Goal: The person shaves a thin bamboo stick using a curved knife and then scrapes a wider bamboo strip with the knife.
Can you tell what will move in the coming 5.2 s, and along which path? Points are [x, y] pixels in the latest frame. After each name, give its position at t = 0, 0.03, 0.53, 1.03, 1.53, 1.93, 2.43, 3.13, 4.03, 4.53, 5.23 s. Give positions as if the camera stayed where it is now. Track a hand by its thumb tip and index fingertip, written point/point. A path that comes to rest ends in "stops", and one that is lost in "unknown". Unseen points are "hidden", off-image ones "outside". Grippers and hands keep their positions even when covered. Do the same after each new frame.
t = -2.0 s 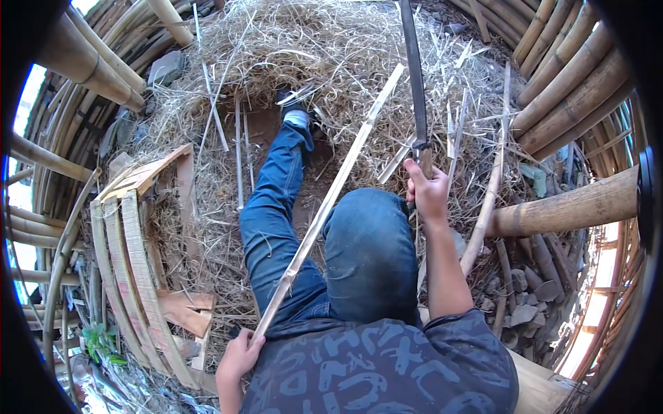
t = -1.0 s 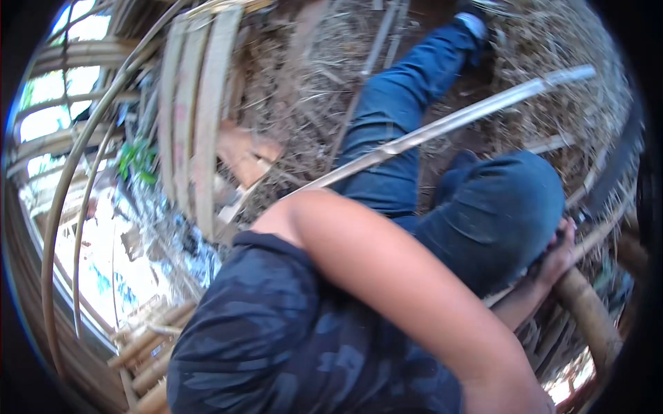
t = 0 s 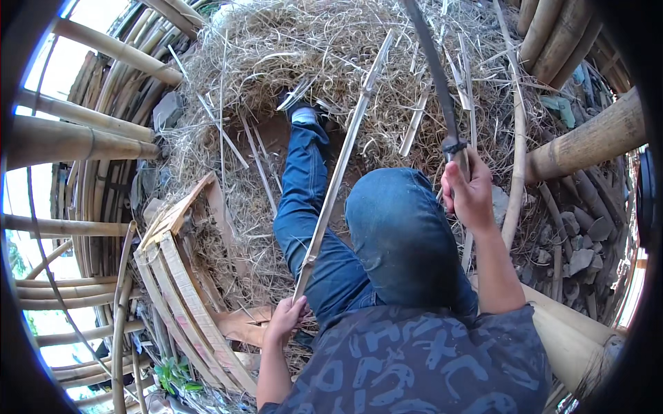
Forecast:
curved machete knife: [443, 98] [438, 97] [341, 144] [370, 85] [394, 85] [398, 129] [438, 74] [518, 6] [420, 76] [417, 85] [424, 96]
long bamboo strip: [341, 169] [340, 168] [361, 188] [389, 186] [406, 174] [403, 180] [439, 181] [426, 175] [426, 175] [429, 173] [420, 170]
left hand: [305, 297]/[304, 312] [302, 298]/[302, 313] [292, 362]/[296, 369] [287, 369]/[288, 375] [299, 362]/[302, 365] [309, 365]/[313, 369] [329, 369]/[332, 366] [342, 372]/[343, 365] [341, 371]/[343, 364] [343, 367]/[344, 361] [342, 364]/[344, 358]
right hand: [446, 163]/[447, 162] [445, 163]/[446, 164] [429, 167]/[447, 145] [460, 127]/[483, 118] [484, 127]/[507, 118] [488, 139]/[504, 116] [512, 110]/[535, 105] [556, 58]/[563, 71] [505, 101]/[527, 90] [510, 111]/[528, 94] [512, 92]/[535, 77]

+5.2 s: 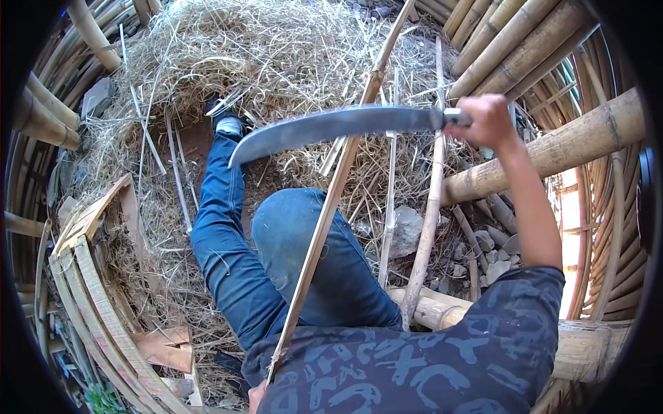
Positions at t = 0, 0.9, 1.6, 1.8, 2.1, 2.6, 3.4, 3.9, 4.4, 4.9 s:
curved machete knife: [357, 120] [441, 27] [418, 55] [410, 63] [443, 44] [410, 96] [432, 72] [475, 65] [360, 132] [397, 142]
long bamboo strip: [336, 191] [358, 196] [367, 187] [365, 190] [368, 188] [372, 192] [369, 184] [365, 177] [335, 204] [318, 182]
left hand: [271, 384]/[272, 378] [272, 374]/[273, 368] [268, 360]/[269, 354] [267, 353]/[268, 347] [265, 345]/[265, 340] [264, 346]/[265, 340] [264, 343]/[264, 338] [267, 348]/[268, 342] [264, 375]/[265, 369] [263, 332]/[266, 345]
right hand: [443, 124]/[467, 113] [488, 75]/[505, 86] [464, 100]/[484, 109] [476, 97]/[492, 98] [482, 89]/[500, 103] [478, 111]/[500, 109] [483, 118]/[501, 122] [495, 103]/[505, 118] [363, 171]/[362, 180] [387, 189]/[370, 196]

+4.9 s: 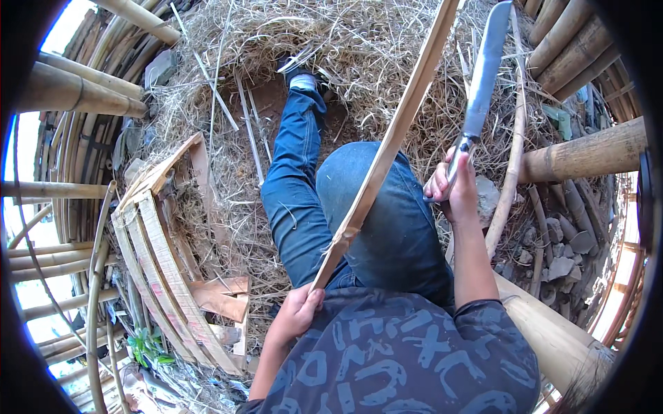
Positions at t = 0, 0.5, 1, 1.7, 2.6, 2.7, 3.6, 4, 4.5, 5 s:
curved machete knife: [478, 103] [365, 72] [314, 166] [299, 163] [460, 74] [455, 80] [316, 143] [421, 78] [298, 152] [311, 113]
long bamboo strip: [395, 140] [415, 132] [398, 142] [382, 148] [382, 158] [394, 157] [365, 161] [372, 147] [364, 140] [368, 146]
left hand: [320, 289]/[320, 303] [343, 269]/[343, 286] [333, 270]/[332, 289] [323, 268]/[317, 276] [313, 297]/[306, 305] [317, 289]/[313, 297] [323, 276]/[319, 283] [315, 287]/[310, 294] [319, 277]/[311, 283] [311, 280]/[304, 286]
right hand: [466, 153]/[448, 158] [425, 179]/[436, 166] [393, 202]/[429, 182] [379, 195]/[420, 178] [467, 103]/[480, 121] [465, 122]/[477, 131] [405, 165]/[437, 143] [442, 123]/[459, 138] [386, 172]/[415, 147] [407, 151]/[432, 151]

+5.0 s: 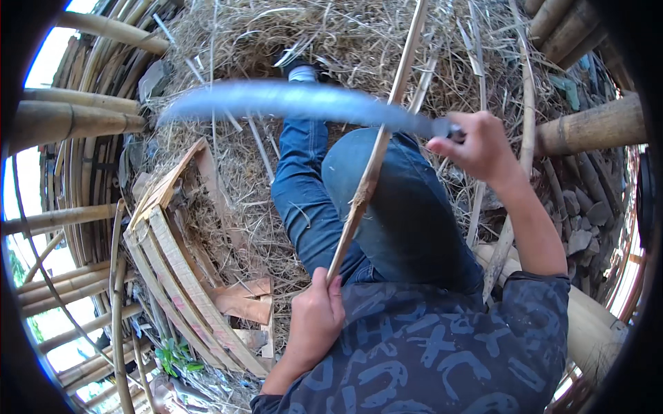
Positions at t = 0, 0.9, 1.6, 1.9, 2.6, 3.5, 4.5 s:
curved machete knife: [321, 103] [433, 12] [360, 27] [352, 35] [371, 27] [398, 3] [391, 2]
long bamboo strip: [385, 132] [381, 125] [389, 115] [379, 116] [387, 119] [402, 109] [413, 109]
left hand: [338, 278]/[330, 285] [341, 297]/[333, 304] [346, 288]/[335, 295] [344, 291]/[334, 296] [342, 293]/[333, 299] [338, 302]/[331, 307] [336, 312]/[334, 312]
right hand: [429, 136]/[451, 133] [460, 47]/[479, 73] [436, 80]/[455, 86] [429, 69]/[458, 79] [448, 65]/[466, 71] [465, 53]/[483, 64] [470, 54]/[490, 65]

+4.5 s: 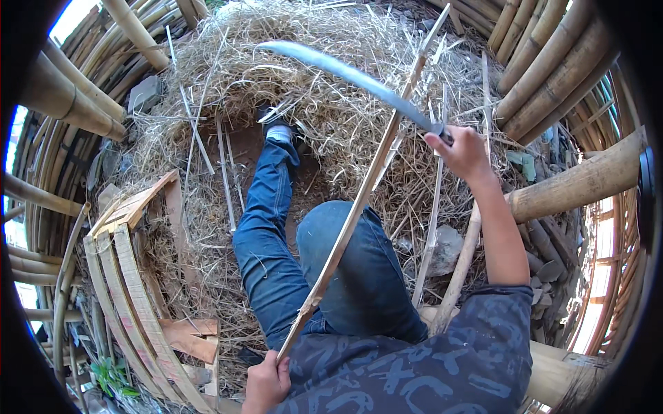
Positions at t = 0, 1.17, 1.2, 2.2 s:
curved machete knife: [368, 85] [364, 112] [353, 142] [276, 224]
long bamboo strip: [368, 184] [378, 191] [376, 193] [361, 227]
left hand: [284, 359]/[282, 359] [281, 374]/[278, 370] [281, 375]/[279, 371] [282, 369]/[278, 367]
right hand: [425, 141]/[443, 147] [441, 153]/[459, 147] [432, 167]/[454, 154] [367, 261]/[399, 234]

